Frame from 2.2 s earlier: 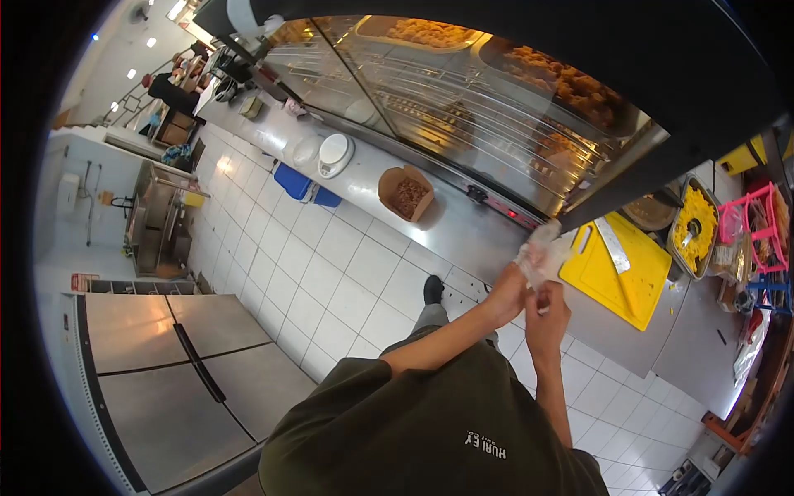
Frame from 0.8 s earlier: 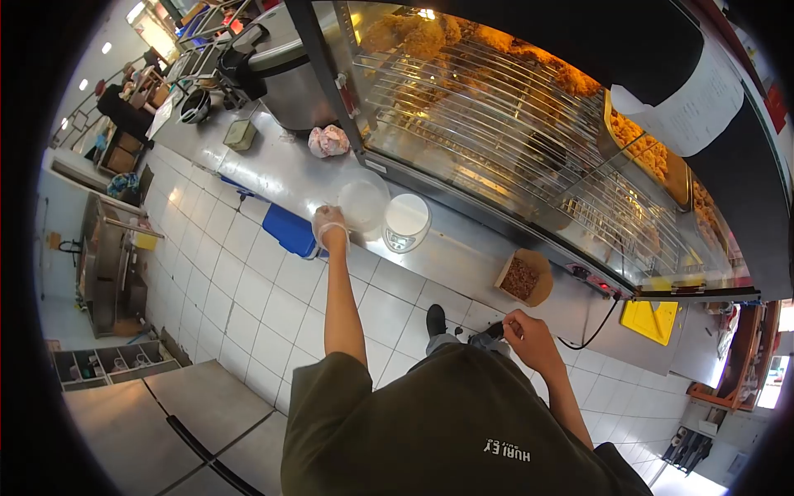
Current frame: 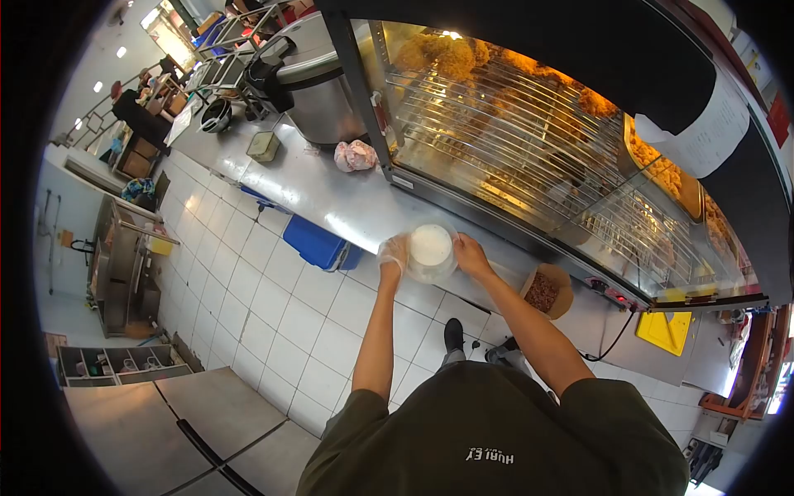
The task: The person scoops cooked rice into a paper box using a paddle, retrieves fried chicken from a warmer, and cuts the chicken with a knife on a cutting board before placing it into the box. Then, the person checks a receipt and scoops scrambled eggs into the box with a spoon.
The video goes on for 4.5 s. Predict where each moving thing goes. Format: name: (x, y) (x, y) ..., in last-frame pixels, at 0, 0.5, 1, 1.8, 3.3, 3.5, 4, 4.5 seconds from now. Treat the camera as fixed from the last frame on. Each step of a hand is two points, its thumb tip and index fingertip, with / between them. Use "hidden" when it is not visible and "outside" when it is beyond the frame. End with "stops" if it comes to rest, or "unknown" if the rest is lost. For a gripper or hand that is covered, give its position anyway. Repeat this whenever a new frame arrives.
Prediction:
left hand: (406, 240)/(404, 236) (404, 233)/(404, 232) (392, 253)/(384, 251) (674, 285)/(671, 270) (681, 172)/(675, 163) (681, 173)/(673, 166) (688, 145)/(684, 146) (696, 222)/(686, 194)
right hand: (455, 238)/(452, 237) (455, 228)/(452, 230) (531, 284)/(532, 271) (646, 334)/(644, 326) (621, 364)/(618, 359) stops

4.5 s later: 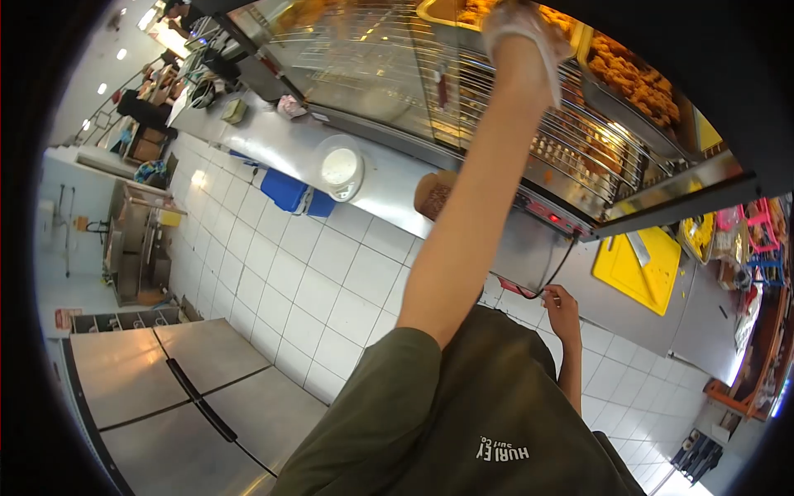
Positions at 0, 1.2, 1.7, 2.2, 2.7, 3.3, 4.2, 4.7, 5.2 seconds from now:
handful of fried chicken pieces: hidden (234, 224) (228, 210) (218, 203) (228, 195) (238, 198) (238, 201) (239, 200) (233, 215)
left hand: (563, 63)/(546, 39) (223, 221)/(231, 207) (220, 208)/(228, 196) (212, 202)/(217, 191) (222, 194)/(228, 183) (230, 196)/(236, 185) (231, 200)/(237, 190) (232, 199)/(239, 188) (224, 212)/(230, 201)
right hand: (548, 293)/(547, 289) (338, 193)/(351, 205) (338, 186)/(353, 206) (343, 201)/(353, 214) (420, 264)/(425, 269) (424, 275)/(432, 278) (424, 277)/(431, 280) (374, 226)/(380, 228) (366, 157)/(363, 150)

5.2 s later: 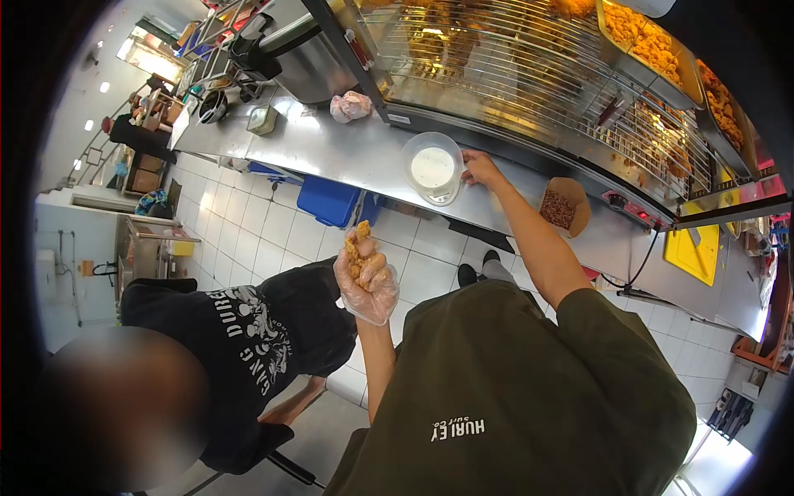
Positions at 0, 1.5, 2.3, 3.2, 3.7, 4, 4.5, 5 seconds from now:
handful of fried chicken pieces: (359, 252) (377, 240) (433, 164) stops
left hand: (343, 250)/(352, 234) (361, 240)/(372, 221) (439, 157)/(435, 150) (429, 118)/(416, 119) (422, 155)/(417, 149) (427, 145)/(422, 143) (420, 149)/(418, 148) (425, 81)/(417, 69)
right hand: (465, 163)/(457, 155) (448, 202)/(461, 201) (496, 265)/(503, 275) (519, 267)/(521, 280) (527, 272)/(526, 285) (528, 273)/(528, 284) stops

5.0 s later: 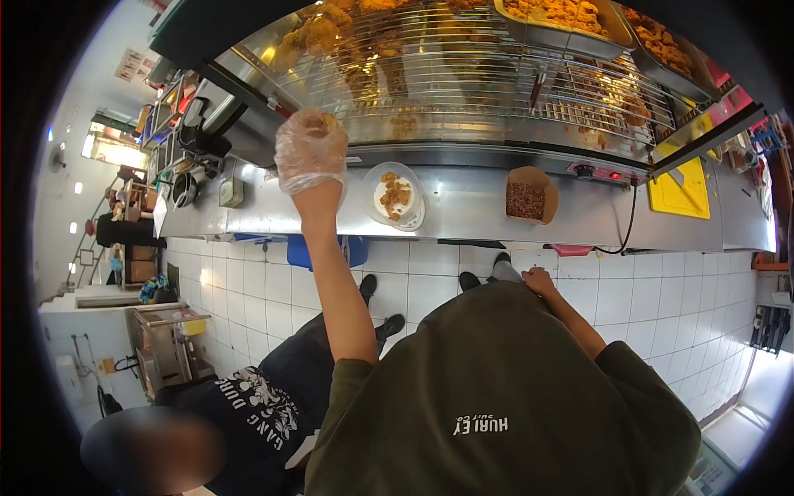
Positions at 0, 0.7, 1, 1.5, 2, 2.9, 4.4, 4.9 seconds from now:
left hand: (339, 131)/(329, 121) (404, 193)/(399, 183) (402, 188)/(399, 181) (400, 187)/(398, 182) (393, 186)/(385, 181) (392, 167)/(383, 166) (387, 190)/(380, 185) (374, 205)/(378, 199)
right hand: (521, 273)/(527, 278) (522, 274)/(528, 278) (522, 273)/(527, 278) (521, 274)/(526, 277) (523, 275)/(527, 278) (522, 273)/(527, 278) (524, 273)/(528, 276) (524, 241)/(536, 207)

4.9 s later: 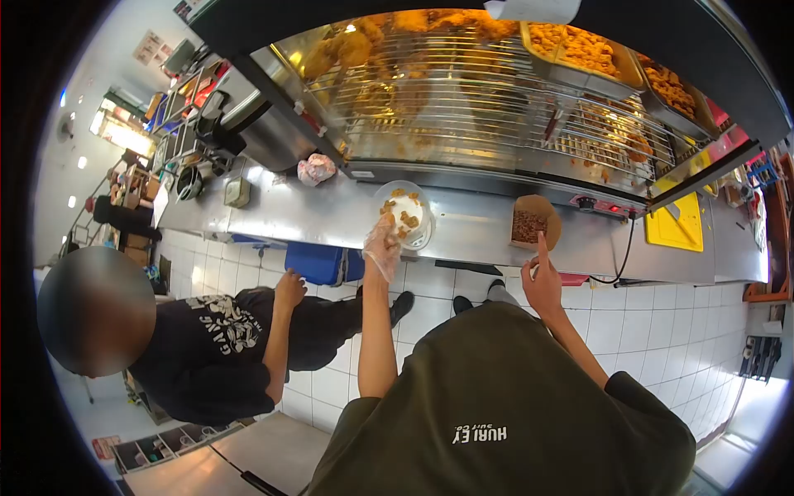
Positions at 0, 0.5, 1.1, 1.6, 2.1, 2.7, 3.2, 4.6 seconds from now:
clear plastic bowl: (401, 212) (401, 212) (401, 212) (401, 212) (401, 212) (400, 213) (413, 215) (698, 203)
handful of fried chicken pieces: (402, 212) (402, 212) (402, 212) (402, 212) (402, 212) (404, 214) (412, 217) (705, 208)
left hand: (385, 221)/(389, 215) (388, 240)/(396, 232) (404, 274)/(422, 292) (588, 210)/(599, 222) (642, 80)/(638, 64) (414, 238)/(407, 248) (407, 241)/(394, 238) (687, 206)/(684, 199)
right hand: (527, 266)/(540, 235) (537, 280)/(537, 272) (585, 326)/(584, 328) (617, 315)/(615, 317) (617, 327)/(615, 328) (613, 330)/(614, 329) (599, 290)/(598, 295) (714, 209)/(721, 201)

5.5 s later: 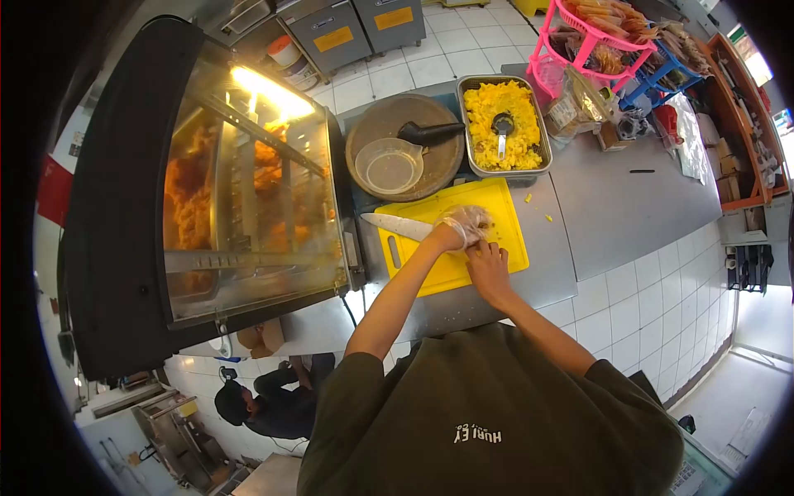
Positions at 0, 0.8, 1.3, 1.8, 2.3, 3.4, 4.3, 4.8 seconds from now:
handful of fried chicken pieces: (481, 229) (475, 234) (475, 234) (475, 234) (475, 234) (475, 234) (477, 230) (461, 217)
yellow-handled knife: (416, 231) (487, 245) (486, 241) (497, 232) (496, 236) (504, 233) (521, 237) (511, 235)
left hand: (487, 235)/(487, 224) (475, 216)/(478, 203) (483, 206)/(484, 188) (486, 202)/(487, 191) (487, 201)/(487, 187) (481, 207)/(485, 192) (489, 235)/(482, 213) (473, 217)/(467, 214)
right hand: (471, 266)/(472, 251) (520, 266)/(529, 262) (515, 263)/(527, 264) (528, 257)/(539, 259) (523, 253)/(533, 254) (534, 261)/(542, 262) (546, 272)/(549, 291) (536, 271)/(542, 281)

